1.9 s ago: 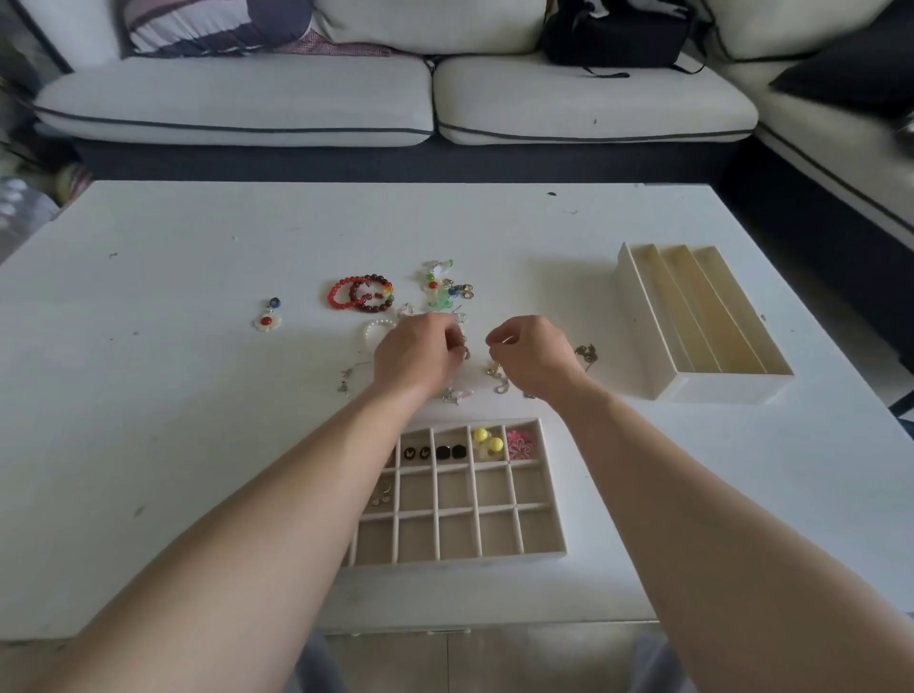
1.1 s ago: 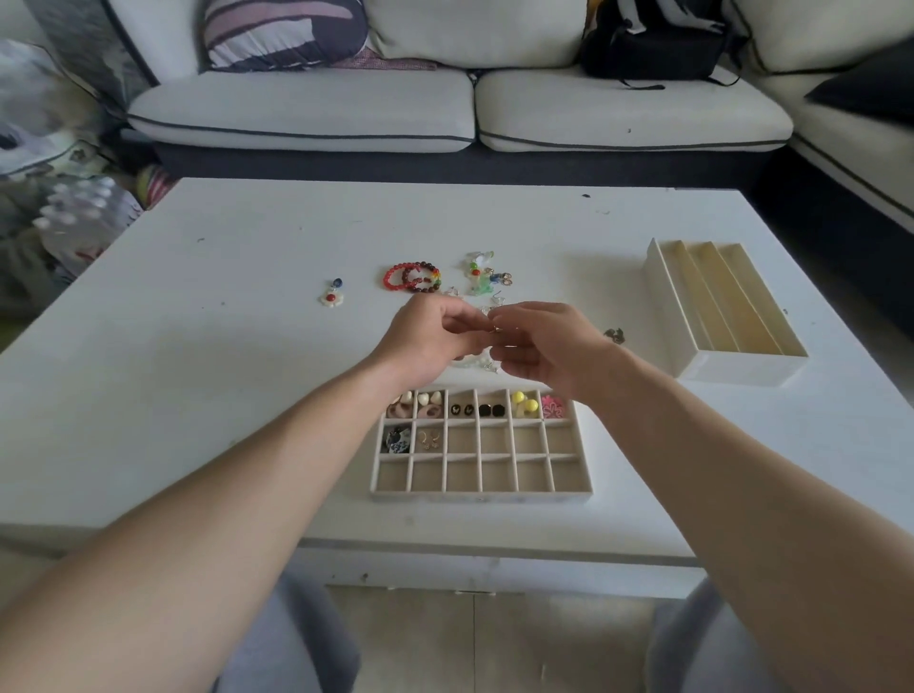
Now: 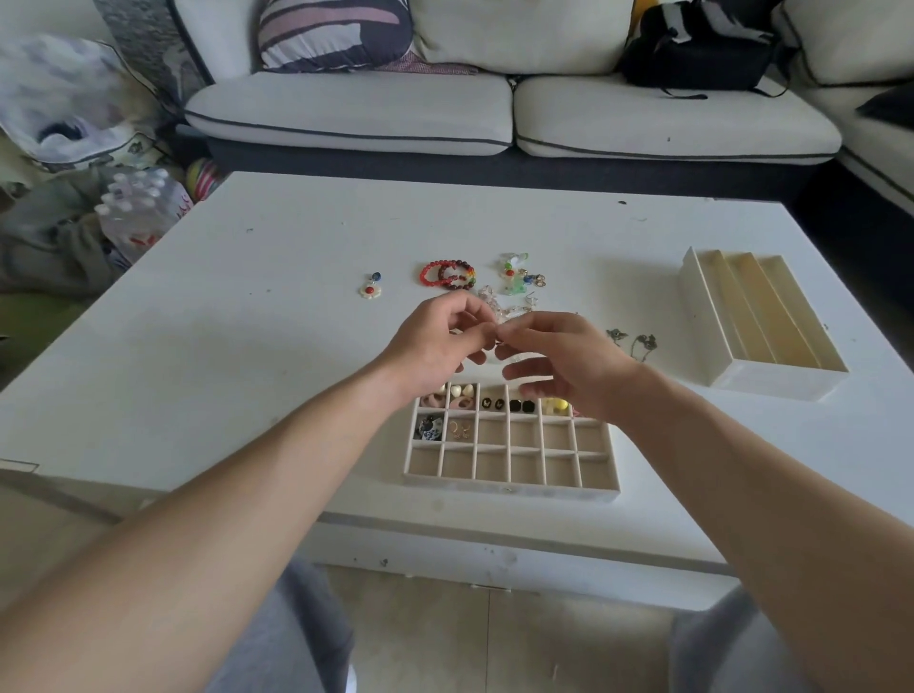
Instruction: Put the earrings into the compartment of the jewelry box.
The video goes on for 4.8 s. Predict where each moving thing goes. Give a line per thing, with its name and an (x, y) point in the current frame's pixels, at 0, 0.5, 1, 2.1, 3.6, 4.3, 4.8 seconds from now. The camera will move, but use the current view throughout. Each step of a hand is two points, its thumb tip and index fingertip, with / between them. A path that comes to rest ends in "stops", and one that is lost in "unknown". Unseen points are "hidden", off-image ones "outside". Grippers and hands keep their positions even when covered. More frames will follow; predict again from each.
small gold earring: (494, 339) (499, 352) (489, 425) stops
small gold earring: hidden hidden hidden hidden (495, 307) (507, 294) (491, 332)
left hand: (496, 324)/(492, 326) (489, 348)/(490, 346) (450, 402)/(460, 406) (455, 397)/(483, 416) (483, 304)/(492, 304) (500, 285)/(508, 286) (489, 338)/(487, 331)
right hand: (496, 334)/(497, 343) (502, 360)/(500, 358) (495, 423)/(490, 423) (509, 405)/(492, 414) (533, 316)/(541, 317) (513, 297)/(511, 303) (491, 341)/(492, 341)

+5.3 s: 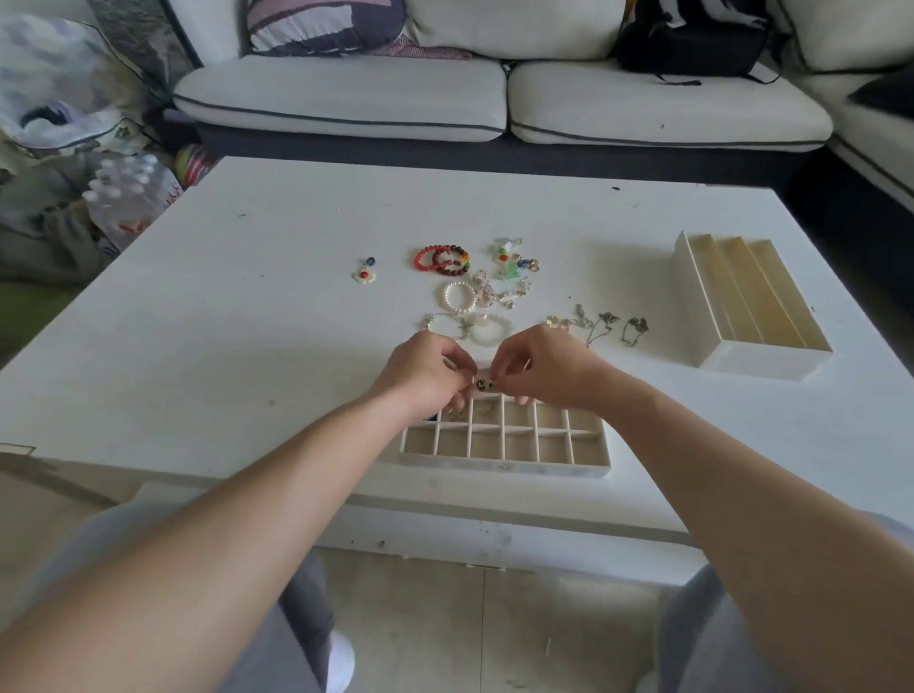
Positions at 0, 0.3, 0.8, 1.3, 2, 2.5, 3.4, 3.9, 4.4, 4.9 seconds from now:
small gold earring: (484, 381) (488, 412) (483, 413) (484, 409) (486, 403) (487, 411) stops
left hand: (465, 373)/(473, 370) (456, 379)/(467, 384) (454, 383)/(465, 386) (456, 394)/(470, 400) (452, 391)/(478, 406) (457, 397)/(486, 408) (457, 335)/(478, 337) (497, 285)/(502, 280) (506, 294)/(508, 293) (500, 291)/(508, 289)
right hand: (503, 382)/(494, 385) (493, 406)/(484, 403) (492, 408)/(486, 406) (497, 415)/(483, 408) (505, 391)/(488, 401) (503, 401)/(484, 413) (532, 331)/(509, 327) (571, 301)/(545, 295) (562, 299)/(542, 299) (564, 298)/(532, 281)

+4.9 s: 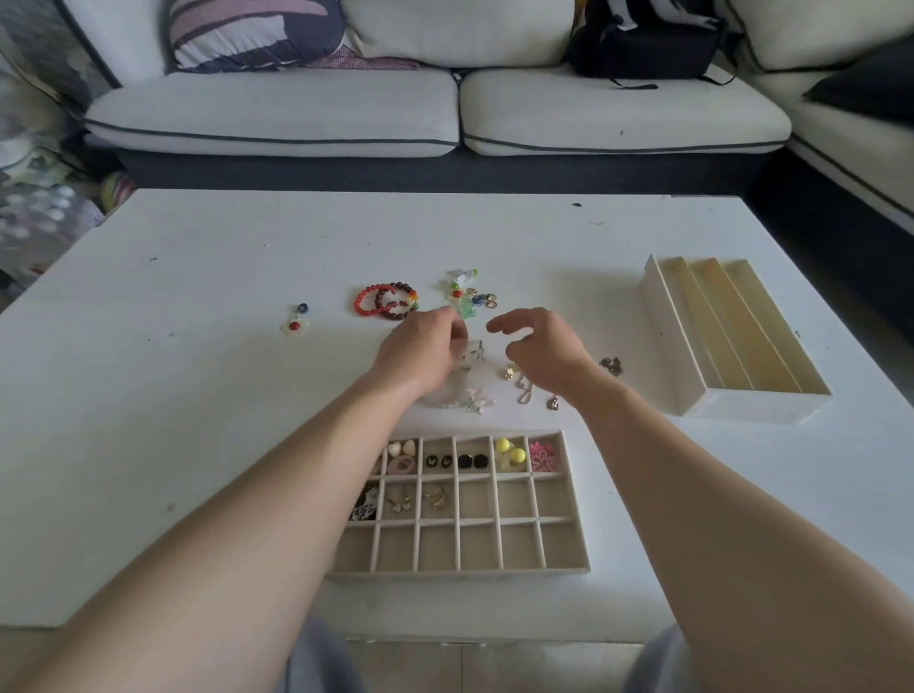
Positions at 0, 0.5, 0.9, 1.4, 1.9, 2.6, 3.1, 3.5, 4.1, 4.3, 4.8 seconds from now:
silver dangling hook earring: (468, 350) (454, 332) (464, 364) (483, 391) (483, 455) (479, 486) (477, 490) (475, 493) stops
left hand: (450, 341)/(459, 338) (436, 328)/(450, 322) (428, 358)/(440, 356) (447, 426)/(453, 411) (456, 481)/(458, 472) (468, 515)/(469, 504) (464, 515)/(479, 503) (446, 502)/(473, 517) (448, 467)/(468, 489) (444, 475)/(472, 494) (449, 427)/(461, 450)
right hand: (523, 348)/(486, 328) (480, 338)/(467, 344) (496, 352)/(489, 359) (503, 366)/(499, 362) (491, 432)/(480, 426) (496, 476)/(485, 473) (484, 480)/(472, 478) (475, 493)/(464, 477) (512, 457)/(470, 465) (491, 484)/(458, 471) (488, 427)/(461, 418)

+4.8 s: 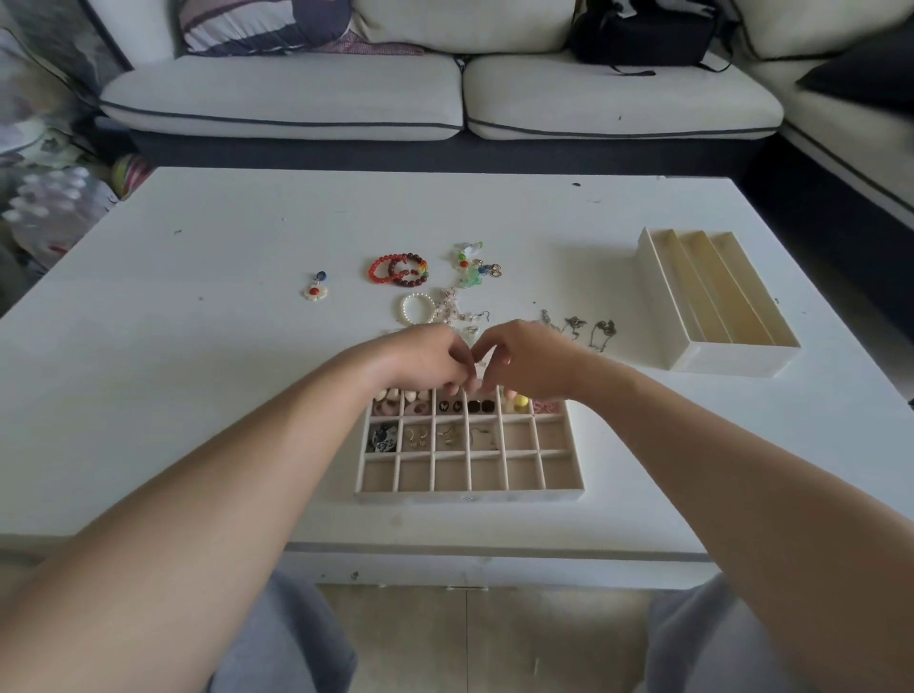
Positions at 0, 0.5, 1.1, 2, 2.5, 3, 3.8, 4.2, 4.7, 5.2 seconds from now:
silver dangling hook earring: (474, 317) (474, 317) (493, 302) (492, 301) (495, 303) (494, 302) (483, 350) (486, 388) (486, 428) (484, 433)
left hand: (461, 373)/(471, 392) (459, 305)/(467, 298) (487, 303)/(489, 301) (476, 325)/(488, 316) (496, 312)/(496, 296) (494, 305)/(496, 305) (481, 321)/(480, 318) (477, 377)/(473, 371) (483, 417)/(484, 409) (485, 419)/(483, 403)
right hand: (495, 372)/(471, 365) (544, 319)/(519, 317) (516, 309)/(492, 292) (506, 292)/(499, 297) (496, 299)/(491, 305) (493, 291)/(498, 304) (489, 354)/(489, 358) (508, 397)/(497, 399) (497, 432)/(506, 430) (514, 426)/(497, 439)

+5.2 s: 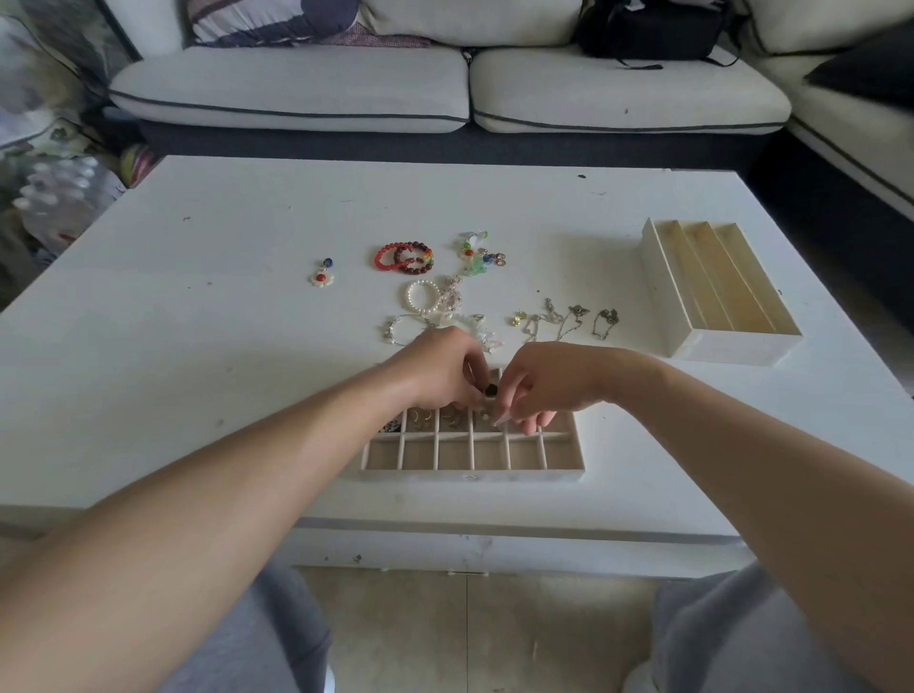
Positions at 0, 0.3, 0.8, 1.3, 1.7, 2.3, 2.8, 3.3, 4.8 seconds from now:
left hand: (489, 401)/(487, 386) (481, 405)/(491, 391) (485, 404)/(486, 387) (479, 392)/(481, 386) (483, 393)/(487, 392) (477, 396)/(484, 399) (492, 399)/(489, 412) (469, 375)/(477, 385) (497, 315)/(507, 301)
right hand: (517, 409)/(500, 421) (504, 419)/(501, 424) (498, 422)/(494, 426) (496, 419)/(489, 422) (511, 395)/(503, 405) (519, 390)/(494, 403) (512, 405)/(483, 416) (500, 368)/(488, 386) (516, 302)/(509, 307)

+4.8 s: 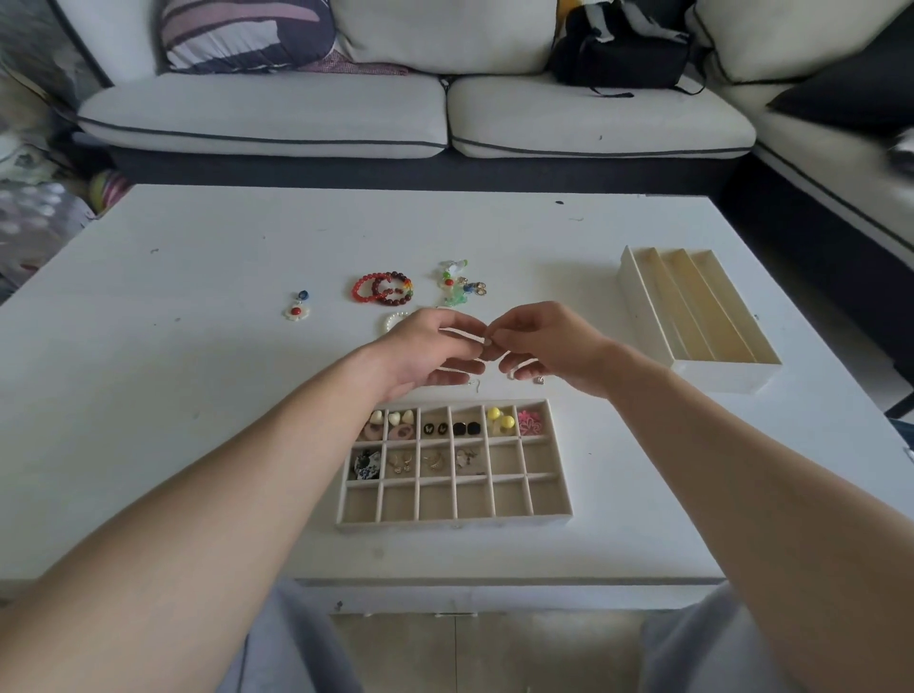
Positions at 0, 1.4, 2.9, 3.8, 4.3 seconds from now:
pale dangling hook earring: (481, 357) (495, 394) (507, 449) hidden hidden
left hand: (478, 352)/(487, 336) (484, 389)/(495, 378) (502, 430)/(510, 412) (470, 442)/(505, 466) (475, 447)/(508, 464)
right hand: (497, 338)/(489, 344) (518, 411)/(505, 406) (536, 447)/(515, 465) (533, 442)/(505, 470) (528, 438)/(507, 467)

